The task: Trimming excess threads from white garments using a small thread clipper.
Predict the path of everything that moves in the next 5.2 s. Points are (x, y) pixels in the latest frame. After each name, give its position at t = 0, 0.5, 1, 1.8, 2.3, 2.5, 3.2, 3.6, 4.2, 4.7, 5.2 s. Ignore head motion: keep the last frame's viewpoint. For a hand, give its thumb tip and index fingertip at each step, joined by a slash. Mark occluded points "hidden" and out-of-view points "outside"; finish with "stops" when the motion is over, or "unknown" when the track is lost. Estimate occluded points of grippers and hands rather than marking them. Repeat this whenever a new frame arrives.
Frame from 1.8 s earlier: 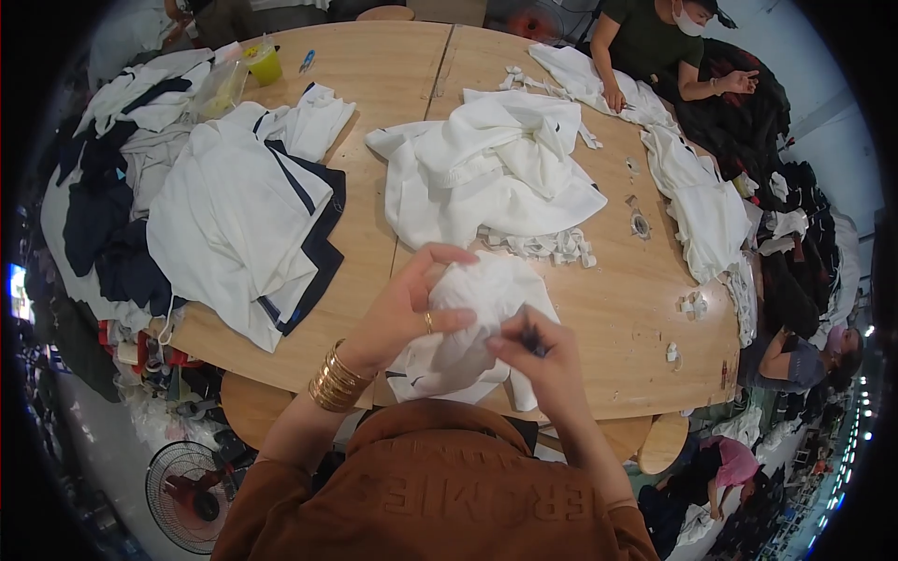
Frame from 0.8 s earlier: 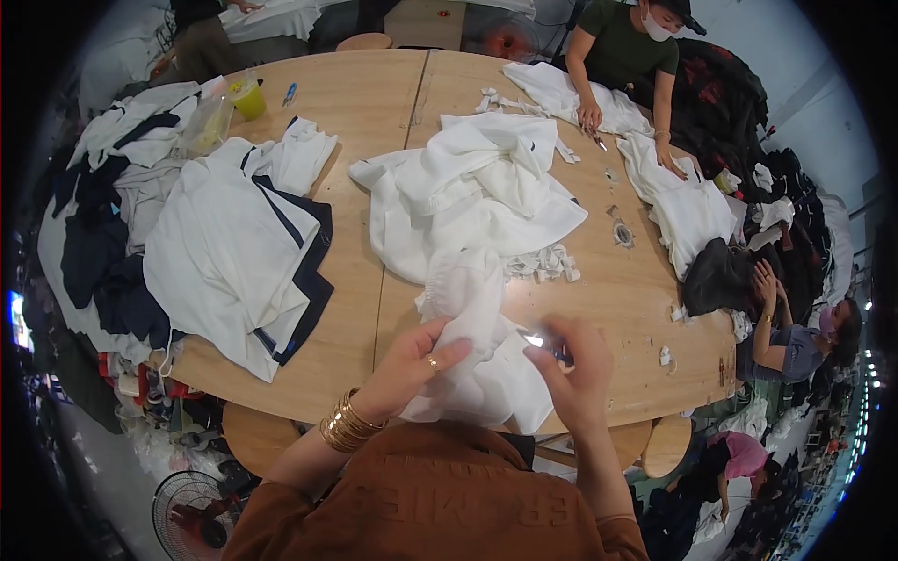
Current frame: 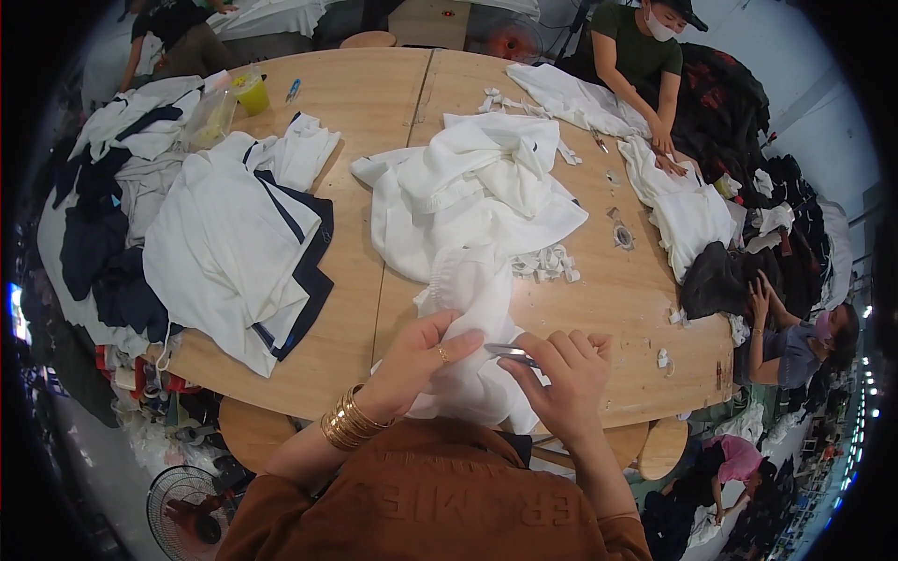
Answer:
white shorts with navy stripe: (471, 334) (492, 355) (491, 385) (497, 383) (550, 383) (555, 385) (545, 377) (543, 385) (517, 336) (515, 361) (500, 381)
blue thread clipper: (515, 355) (518, 342) (558, 368) (511, 354) (737, 358) (754, 364) (742, 339) (741, 348) (732, 315) (697, 321) (521, 335)
left hand: (474, 335)/(487, 332) (456, 355)/(466, 332) (446, 355)/(458, 323) (465, 360)/(457, 358) (404, 378)/(398, 358) (366, 359)/(353, 337) (338, 335)/(325, 322) (340, 346)/(333, 331) (341, 241)/(344, 248) (374, 303)/(366, 299) (458, 359)/(456, 342)
right hand: (505, 363)/(525, 347) (493, 345)/(502, 337) (520, 381)/(534, 379) (484, 365)/(493, 344) (700, 337)/(703, 329) (725, 343)/(727, 335) (712, 325)/(713, 321) (712, 333)/(711, 329) (708, 301)/(706, 303) (663, 309)/(664, 310) (491, 356)/(483, 335)

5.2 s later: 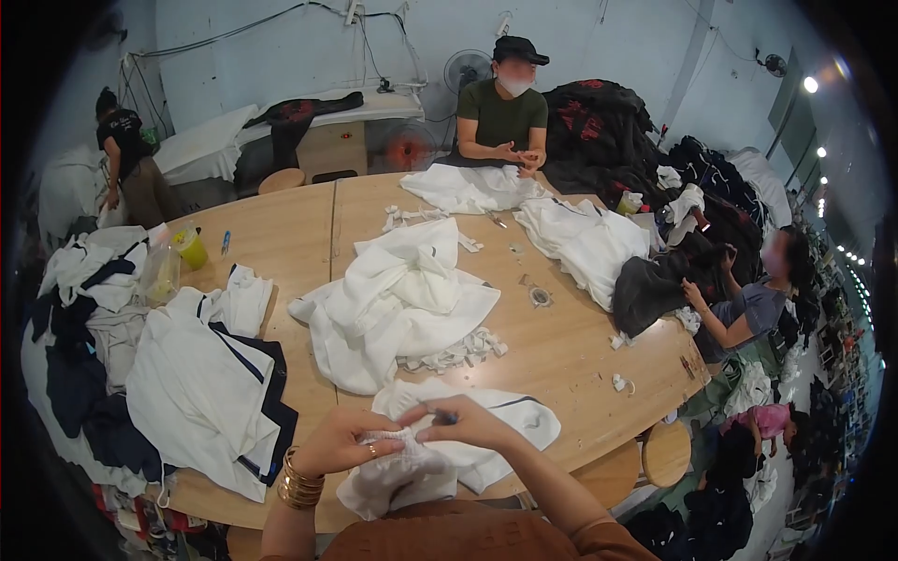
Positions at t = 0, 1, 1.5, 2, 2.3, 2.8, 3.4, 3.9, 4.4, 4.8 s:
white shorts with navy stripe: (438, 456) (423, 414) (443, 462) (416, 443) (424, 454) (425, 456) (435, 463) (427, 455) (425, 454) (424, 447)
blue thread clipper: (443, 415) (572, 314) (460, 383) (474, 419) (460, 421) (447, 412) (433, 419) (451, 411) (452, 412) (444, 413)
left hand: (394, 447)/(390, 435) (322, 374)/(324, 377) (426, 448)/(433, 435) (406, 402)/(417, 398) (409, 415)/(415, 408) (405, 418)/(405, 409) (405, 431)/(406, 419) (390, 416)/(390, 417) stops
right hand: (423, 439)/(413, 425) (542, 336)/(548, 330) (439, 408)/(440, 403) (444, 413)/(438, 399) (437, 417)/(433, 405) (436, 418)/(438, 405) (417, 426)/(416, 421) (436, 421)/(452, 402) (441, 427)/(453, 407) (434, 430)/(446, 409)

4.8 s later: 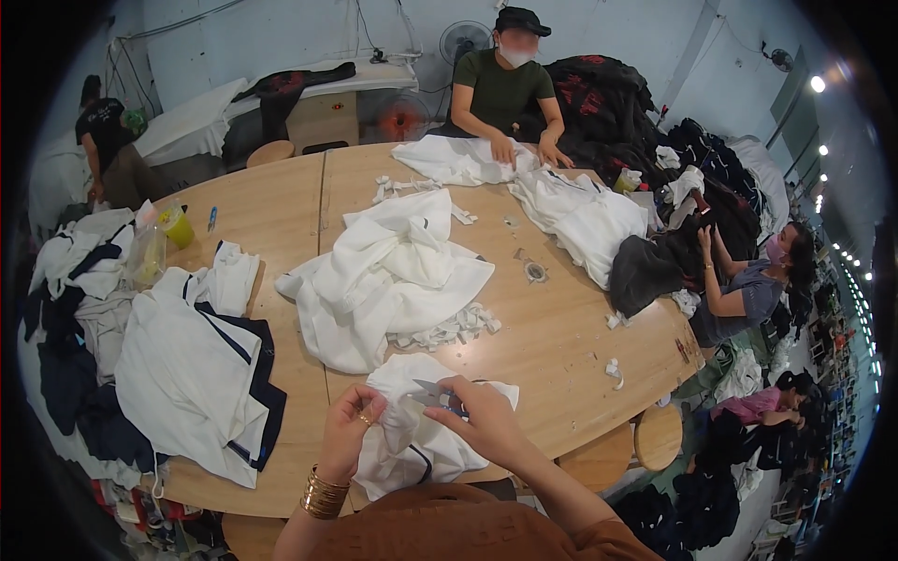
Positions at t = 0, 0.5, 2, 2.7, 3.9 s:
white shorts with navy stripe: (418, 432) (420, 434) (406, 415) (395, 427) (389, 409)
blue thread clipper: (441, 397) (430, 407) (424, 427) (441, 388) (484, 409)
left hand: (382, 403)/(380, 402) (382, 406)/(382, 405) (386, 424)/(382, 421) (361, 373)/(359, 369) (295, 372)/(308, 369)
right hand: (430, 415)/(442, 391) (416, 413)/(425, 401) (418, 435)/(432, 421) (414, 390)/(439, 400) (469, 410)/(471, 403)

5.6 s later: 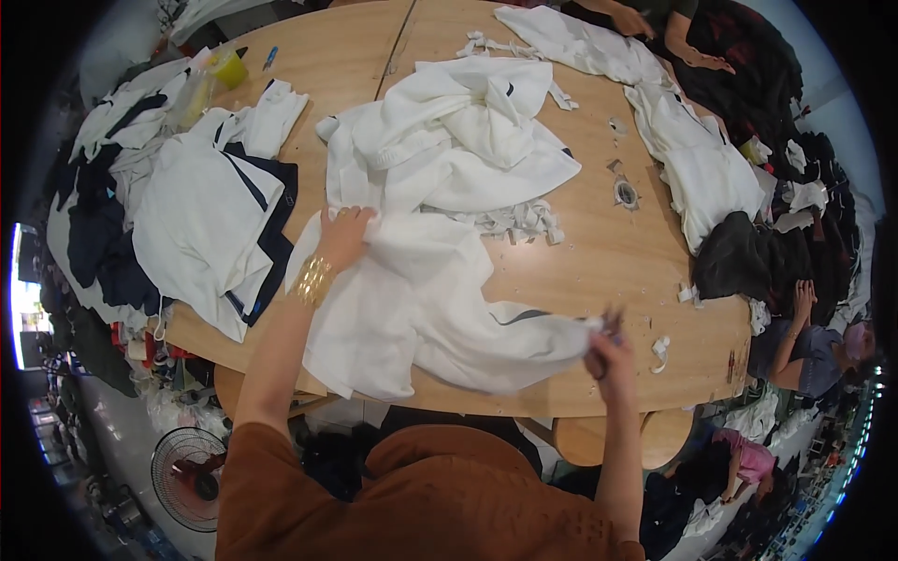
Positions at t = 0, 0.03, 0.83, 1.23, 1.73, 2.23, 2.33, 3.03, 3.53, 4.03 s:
white shorts with navy stripe: (421, 306) (428, 302) (520, 275) (526, 268) (525, 277) (525, 277) (525, 277) (520, 272) (531, 275) (549, 342)
blue thread clipper: (612, 328) (631, 321) (629, 398) (614, 396) (614, 363) (632, 329) (636, 319) (638, 309) (646, 315) (646, 315)
left hand: (360, 229)/(363, 217) (358, 232)/(365, 220) (398, 283)/(396, 273) (447, 231)/(443, 215) (498, 406)/(512, 397) (497, 397)/(515, 406) (507, 391)/(522, 401) (459, 251)/(438, 229) (531, 323)/(524, 308) (503, 322)/(509, 310)
right hand: (594, 339)/(599, 339) (619, 328)/(623, 326) (621, 397)/(618, 397) (608, 395)/(604, 395) (609, 359)/(605, 357) (622, 326)/(623, 322) (626, 325)/(632, 317) (637, 326)/(653, 312) (537, 299)/(544, 283) (607, 367)/(588, 355)

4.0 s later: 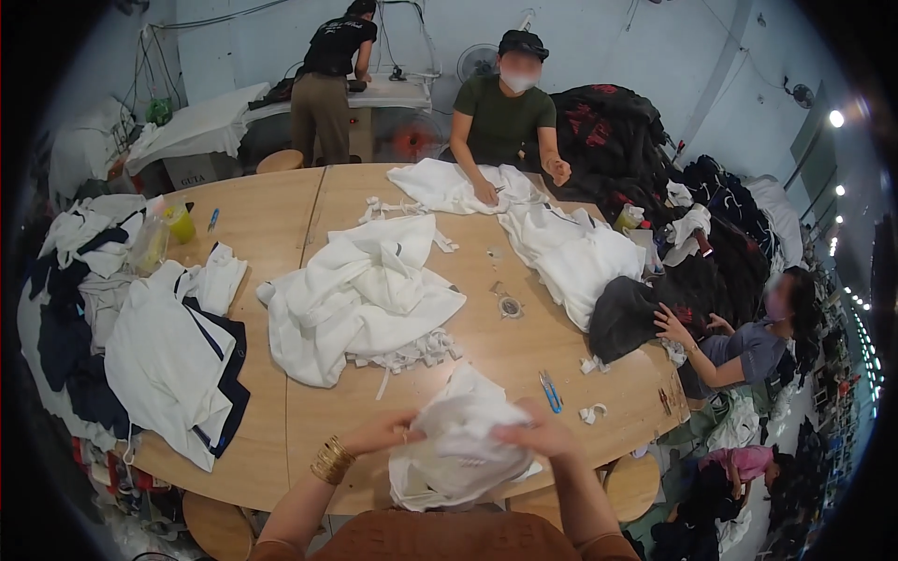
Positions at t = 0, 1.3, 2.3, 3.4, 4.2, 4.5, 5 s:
white shorts with navy stripe: (460, 438) (413, 380) (412, 423) (410, 430) (379, 387) (380, 381) (381, 428)
left hand: (418, 431)/(422, 422) (409, 450)/(371, 400) (408, 410)/(421, 408) (239, 403)/(263, 384) (222, 323)/(238, 312) (210, 367)/(215, 350) (274, 439)/(262, 418)
right hand: (489, 432)/(479, 431) (384, 414)/(381, 391) (471, 442)/(458, 438) (582, 400)/(592, 354) (523, 350)/(525, 340) (530, 387)/(525, 382) (520, 440)/(519, 435)

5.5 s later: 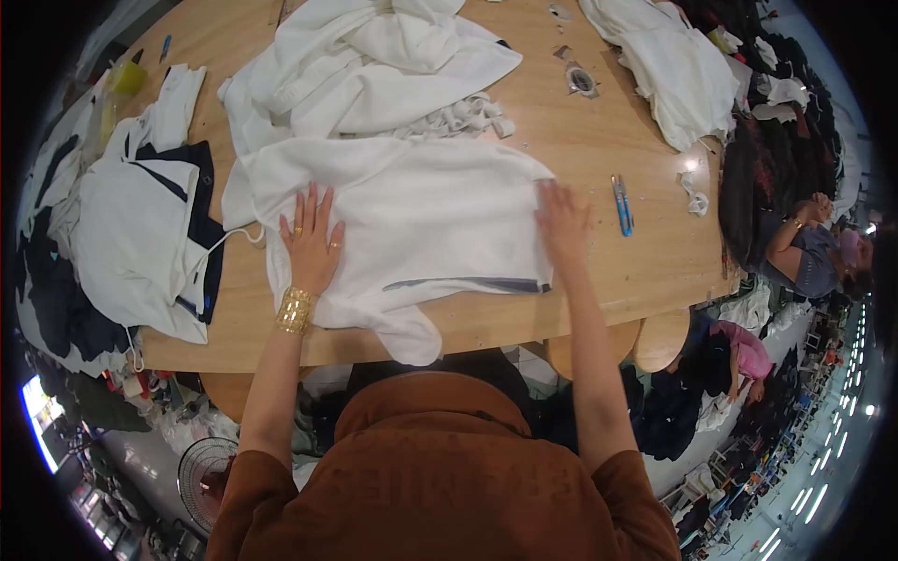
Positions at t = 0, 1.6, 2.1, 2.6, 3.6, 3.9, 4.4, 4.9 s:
white shorts with navy stripe: (407, 231) (407, 231) (407, 231) (401, 233) (420, 254) (363, 234) (358, 194) (371, 273)
left hand: (338, 227)/(329, 193) (346, 350)/(342, 347) (290, 275)/(281, 261) (291, 247)/(292, 237) (318, 291)/(339, 262) (168, 235)/(183, 203) (234, 306)/(233, 281) (252, 304)/(230, 280)
right hand: (539, 218)/(545, 187) (641, 316)/(643, 312) (581, 260)/(587, 245) (577, 260)/(581, 251) (529, 218)/(536, 200) (578, 174)/(588, 160) (544, 323)/(532, 303) (460, 284)/(469, 240)

